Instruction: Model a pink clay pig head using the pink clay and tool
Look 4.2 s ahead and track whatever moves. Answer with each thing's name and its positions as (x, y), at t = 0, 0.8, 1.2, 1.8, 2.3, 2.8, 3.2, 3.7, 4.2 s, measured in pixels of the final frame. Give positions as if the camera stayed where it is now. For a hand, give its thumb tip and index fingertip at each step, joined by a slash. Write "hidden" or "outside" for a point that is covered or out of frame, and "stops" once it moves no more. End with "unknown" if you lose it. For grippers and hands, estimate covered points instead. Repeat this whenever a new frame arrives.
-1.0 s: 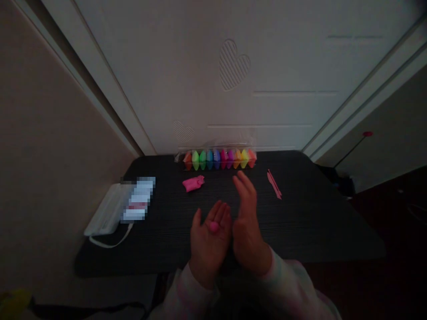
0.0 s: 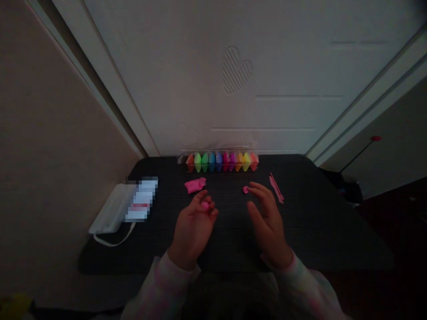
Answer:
smooth pink clay ball: (205, 206) (216, 194) (220, 197) (224, 195) stops
left hand: (206, 202)/(207, 193) (215, 185)/(220, 180) (215, 184)/(224, 181) (225, 196)/(226, 196) stops
right hand: (251, 204)/(247, 189) (220, 202)/(219, 187) (222, 203)/(220, 193) stops

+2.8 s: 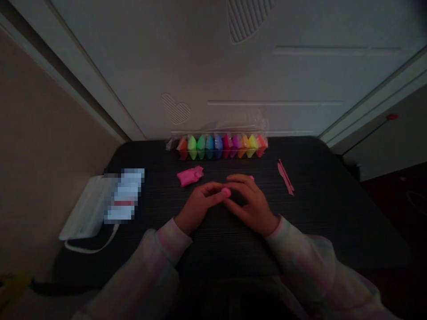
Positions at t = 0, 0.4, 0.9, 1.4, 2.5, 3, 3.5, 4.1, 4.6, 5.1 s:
smooth pink clay ball: (226, 192) (225, 193) (225, 193) (226, 192) (222, 196) (220, 200) (225, 194) (252, 201) (250, 204) (250, 205)
left hand: (227, 194)/(229, 188) (225, 192)/(228, 192) (227, 194)/(229, 193) (227, 193)/(230, 191) (199, 180)/(190, 167) (194, 178)/(189, 166) (199, 184)/(198, 172) (194, 204)/(197, 192) (183, 195)/(185, 189) (182, 195)/(184, 189)
right hand: (226, 199)/(223, 187) (225, 199)/(223, 188) (225, 201)/(223, 187) (225, 199)/(222, 187) (221, 202)/(218, 191) (220, 205)/(217, 190) (224, 200)/(219, 191) (251, 204)/(249, 196) (250, 207)/(248, 198) (250, 210)/(246, 199)

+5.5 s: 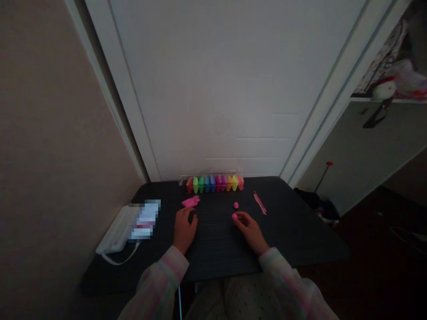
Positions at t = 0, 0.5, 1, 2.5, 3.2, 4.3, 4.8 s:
smooth pink clay ball: (234, 217) (233, 219) (219, 206) (219, 215) stops
small pink clay lump: (236, 205) (236, 205) (236, 205) (236, 205) (236, 205) (237, 204) (230, 198)
left hand: (194, 215)/(196, 211) (202, 216)/(203, 211) (219, 205)/(219, 205) (220, 215)/(221, 212) (216, 211)/(217, 212) (216, 211)/(218, 209) (217, 202)/(218, 198)
right hand: (234, 217)/(233, 215) (231, 219)/(231, 218) (219, 209)/(217, 205) (222, 218)/(219, 215) (220, 220)/(218, 214) (234, 207)/(234, 202) (229, 200)/(228, 193)

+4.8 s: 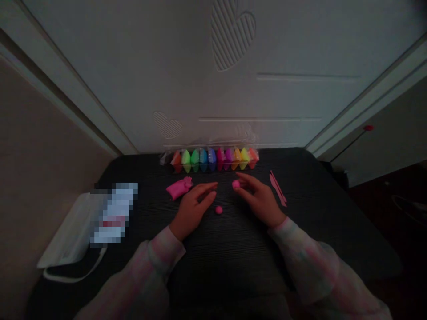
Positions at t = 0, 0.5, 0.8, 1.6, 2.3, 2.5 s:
small pink clay lump: (236, 185) (218, 187) (217, 191) (217, 196) (216, 197) (212, 195)
left hand: (215, 193)/(218, 184) (220, 188)/(218, 184) (220, 191)/(219, 188) (219, 196)/(214, 193) stops
right hand: (234, 189)/(233, 178) (220, 193)/(218, 187) (219, 195)/(217, 192) (216, 200)/(216, 196) (218, 201)/(216, 199) (219, 203)/(219, 202)

